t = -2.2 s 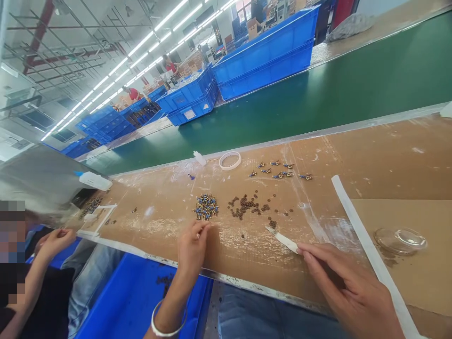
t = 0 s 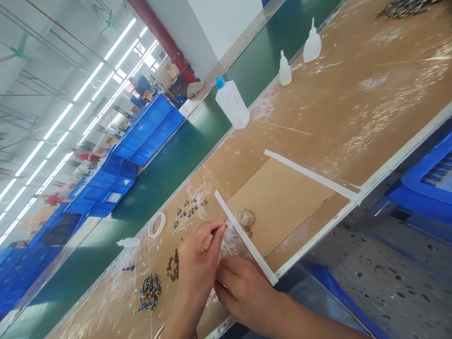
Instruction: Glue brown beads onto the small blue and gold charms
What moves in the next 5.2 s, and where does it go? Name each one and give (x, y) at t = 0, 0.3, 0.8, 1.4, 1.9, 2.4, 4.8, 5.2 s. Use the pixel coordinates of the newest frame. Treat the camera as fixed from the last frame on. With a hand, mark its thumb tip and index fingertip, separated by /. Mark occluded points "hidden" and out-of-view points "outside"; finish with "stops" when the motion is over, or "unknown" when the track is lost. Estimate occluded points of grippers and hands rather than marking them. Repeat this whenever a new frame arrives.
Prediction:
white-handled scalpel: hidden (207, 274) (208, 276) (208, 276) (208, 276) (208, 276) hidden (194, 290)
blue and gold charm: (227, 224) (180, 289) (186, 301) (189, 299) (189, 303) (189, 309) (206, 207) (206, 207)
blue and gold charm: hidden hidden hidden hidden hidden hidden (139, 322) (160, 314)
left hand: (221, 228)/(225, 228) (176, 292)/(175, 289) (179, 308)/(183, 305) (181, 305)/(186, 304) (180, 299)/(188, 302) (181, 315)/(184, 313) (139, 321)/(144, 319) (159, 314)/(164, 309)
right hand: (215, 276)/(211, 284) (214, 283)/(203, 286) (198, 318)/(191, 320) (199, 314)/(193, 322) (201, 316)/(195, 321) (195, 307)/(189, 315) unknown

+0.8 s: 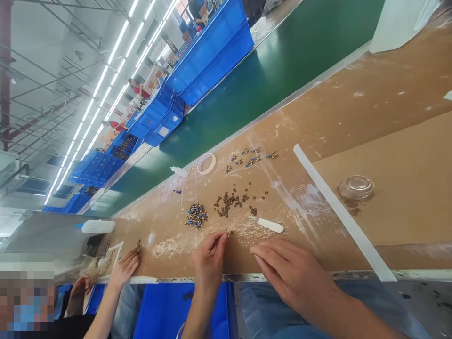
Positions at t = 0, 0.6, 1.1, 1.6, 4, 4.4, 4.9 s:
white-handled scalpel: (268, 224) (268, 224) (268, 224) (268, 224) hidden (260, 232) (262, 228)
blue and gold charm: (229, 233) (231, 232) (234, 236) (238, 242) (271, 156) stops
blue and gold charm: hidden hidden hidden hidden (185, 229) (208, 233) (267, 244)
left hand: (225, 236)/(227, 235) (227, 235)/(230, 235) (229, 230)/(233, 235) (236, 244)/(237, 244) (185, 228)/(188, 229) (209, 233)/(211, 230) (271, 246)/(266, 240)
right hand: (260, 256)/(249, 254) (262, 254)/(251, 256) (261, 256)/(253, 256) (260, 247)/(251, 250) unknown

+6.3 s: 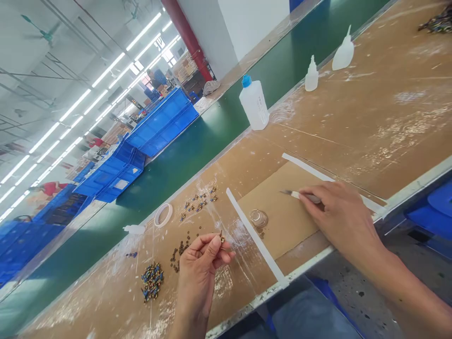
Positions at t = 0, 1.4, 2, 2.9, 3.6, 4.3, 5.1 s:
white-handled scalpel: (302, 196) (269, 329) outside (250, 338) (244, 337) (246, 315) (258, 336)
blue and gold charm: (221, 238) outside (230, 334) (230, 332) (230, 332) outside outside
left hand: (224, 237)/(221, 237) (234, 336)/outside (229, 335)/outside (230, 332)/outside (230, 332)/outside outside outside
right hand: (303, 193)/(299, 195) outside/(260, 336) (245, 338)/outside (243, 334)/outside outside (239, 327)/(239, 331) outside

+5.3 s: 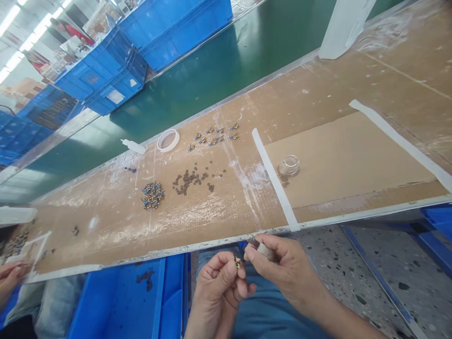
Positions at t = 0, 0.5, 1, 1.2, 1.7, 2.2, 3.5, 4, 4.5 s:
white-handled scalpel: (263, 250) (261, 265) (275, 246) (276, 253) (351, 174) (335, 153) (341, 161) stops
blue and gold charm: (238, 262) (242, 262) (246, 263) (249, 258) (267, 188) (285, 153) (193, 195) (183, 202) (181, 208)
left hand: (242, 260)/(236, 270) (246, 260)/(240, 270) (252, 260)/(243, 269) (257, 257)/(245, 263) (272, 193)/(261, 189) (285, 154)/(279, 157) (195, 194)/(192, 195) (184, 203)/(182, 202) (179, 209)/(180, 209)
right hand: (244, 250)/(248, 267) (254, 257)/(247, 269) (260, 244)/(283, 265) (260, 253)/(253, 254) (354, 178)/(332, 166) (343, 150)/(342, 137) unknown

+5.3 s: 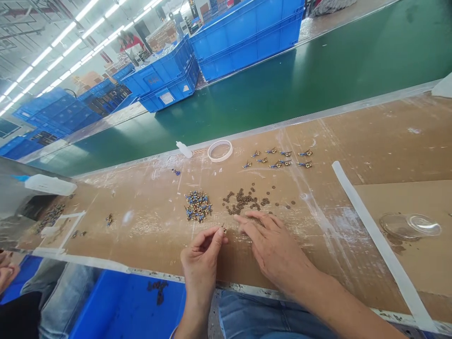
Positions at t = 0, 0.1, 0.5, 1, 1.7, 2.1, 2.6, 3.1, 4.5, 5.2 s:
blue and gold charm: (224, 229) (224, 225) (226, 229) (230, 235) (232, 234) (235, 232) (235, 229) (238, 225) hidden (255, 250)
small brown bead: hidden (235, 213) (234, 227) (238, 230) (238, 230) (238, 229) (239, 228) (238, 227) hidden (253, 248)
left hand: (225, 230)/(223, 229) (224, 227)/(222, 227) (227, 229)/(225, 229) (230, 236)/(228, 235) (232, 235)/(231, 233) (235, 231)/(233, 231) (235, 230)/(232, 231) (239, 227)/(236, 230) (234, 225)/(235, 234) (251, 254)/(253, 250)
right hand: (255, 235)/(236, 222) (254, 231)/(236, 218) (254, 240)/(238, 238) (263, 248)/(245, 247) (259, 250)/(242, 245) (270, 239)/(252, 238) (261, 249)/(244, 245) (274, 235)/(259, 238) (280, 234)/(268, 238) (260, 250)/(253, 253)

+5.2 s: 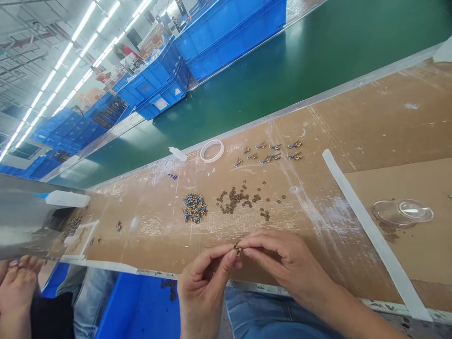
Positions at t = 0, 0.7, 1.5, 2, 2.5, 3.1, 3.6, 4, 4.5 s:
blue and gold charm: (238, 250) (247, 264) (236, 266) (243, 267) (252, 281) (280, 196) (295, 163) stops
small brown bead: (238, 248) (248, 264) (237, 266) (244, 265) (252, 281) (281, 196) hidden hidden hidden
left hand: (236, 254)/(238, 250) (239, 275)/(249, 270) (235, 260)/(235, 261) (242, 273)/(240, 268) (246, 292)/(253, 288) (273, 196)/(276, 200) (263, 169)/(269, 170) (234, 218)/(239, 216) (241, 209)/(242, 210)
right hand: (246, 249)/(238, 253) (260, 263)/(245, 266) (253, 271)/(241, 274) (257, 274)/(246, 272) (264, 281)/(252, 285) (297, 263)/(282, 259) (300, 260)/(286, 259) (298, 269)/(284, 262) (297, 275)/(283, 262)

